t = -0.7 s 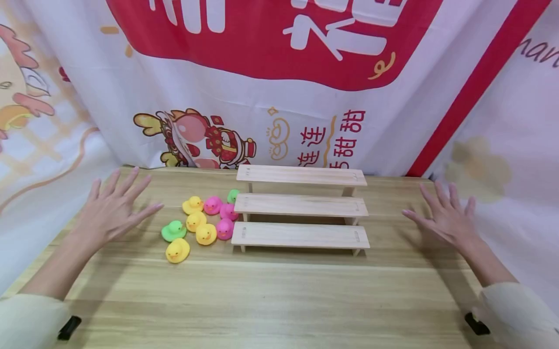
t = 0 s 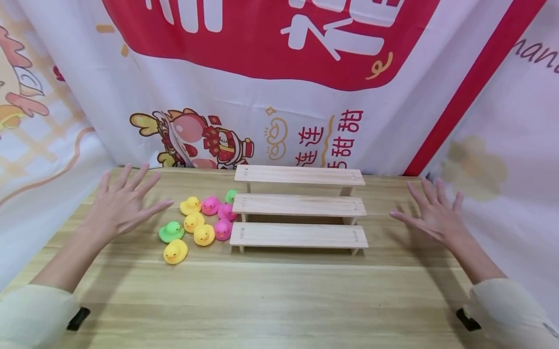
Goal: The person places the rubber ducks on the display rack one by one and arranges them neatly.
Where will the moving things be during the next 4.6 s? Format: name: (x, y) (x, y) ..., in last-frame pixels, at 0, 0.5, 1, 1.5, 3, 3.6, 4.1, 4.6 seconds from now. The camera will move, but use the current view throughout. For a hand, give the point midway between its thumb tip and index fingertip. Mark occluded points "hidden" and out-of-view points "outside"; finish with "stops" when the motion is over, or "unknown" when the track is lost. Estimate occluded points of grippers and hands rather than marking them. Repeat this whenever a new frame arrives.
yellow rubber duck: (190, 206) (190, 206) (190, 206) (190, 206) (192, 204) (195, 191) (202, 184) (208, 174)
left hand: (161, 187) (167, 189) (181, 195) (184, 195) (192, 200) (194, 188) (204, 187) (207, 176)
right hand: (396, 196) (386, 196) (365, 196) (350, 201) (349, 206) stops

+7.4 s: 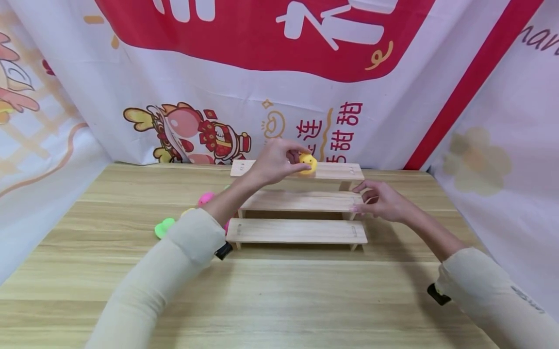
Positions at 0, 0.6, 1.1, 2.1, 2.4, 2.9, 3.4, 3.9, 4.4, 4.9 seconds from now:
yellow rubber duck: (307, 164) (328, 164) (339, 167) stops
left hand: (306, 162) (330, 164) (341, 166) (342, 164) (332, 164) (303, 167) (262, 168) (223, 168) (206, 186) (205, 201)

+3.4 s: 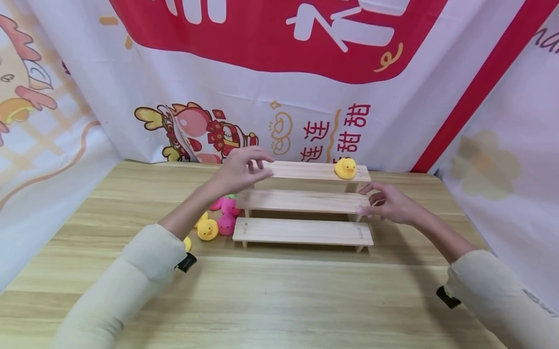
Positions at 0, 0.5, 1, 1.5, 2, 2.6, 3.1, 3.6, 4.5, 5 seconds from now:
pink rubber duck: (216, 205) (216, 205) (216, 205) (215, 201) (217, 201) (213, 190) (219, 165) (232, 154) (271, 156) (287, 159)
left hand: (270, 168) (231, 167) (213, 185) (213, 200) (213, 201) (210, 190) (215, 165) (229, 150) (268, 155) (283, 158)

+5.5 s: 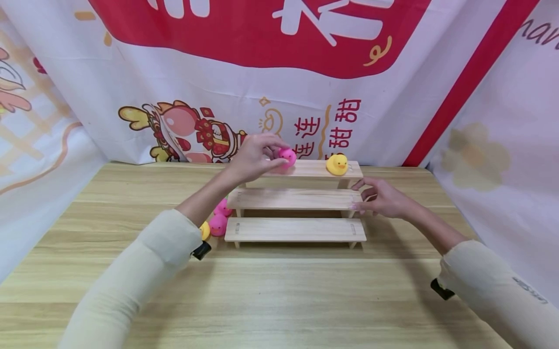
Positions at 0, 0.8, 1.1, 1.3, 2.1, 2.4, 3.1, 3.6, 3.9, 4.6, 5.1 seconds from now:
pink rubber duck: (287, 157) (296, 163) stops
left hand: (284, 157) (294, 162) (296, 161) (295, 161) (294, 159) (285, 159) (246, 164) (227, 165) (224, 167) (225, 186) (226, 189)

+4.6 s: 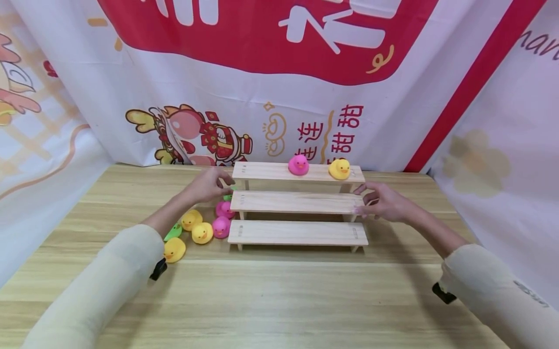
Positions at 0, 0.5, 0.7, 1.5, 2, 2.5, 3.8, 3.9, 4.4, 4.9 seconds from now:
green rubber duck: (229, 195) (230, 191) (230, 190) (225, 190) (219, 181) (217, 177) (239, 163) (243, 163) (258, 164) (261, 164)
left hand: (229, 188) (229, 192) (227, 192) (219, 187) (215, 180) (213, 176) (237, 159) (240, 159) (256, 160) (260, 161)

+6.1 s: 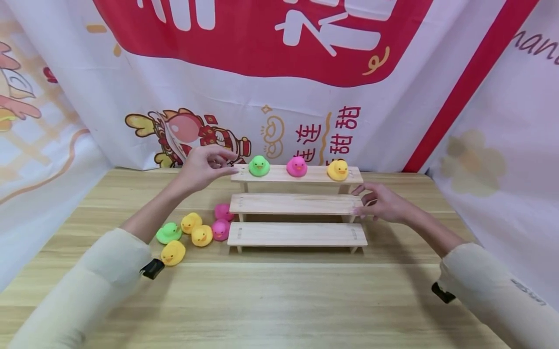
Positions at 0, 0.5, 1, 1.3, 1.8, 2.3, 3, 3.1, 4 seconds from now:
yellow rubber duck: (191, 223) (191, 223) (191, 223) (191, 223) (191, 223) (196, 213) (217, 200) (219, 200) (242, 199)
left hand: (233, 165) (211, 190) (197, 214) (191, 221) (191, 223) (194, 212) (211, 202) (213, 202) (237, 198)

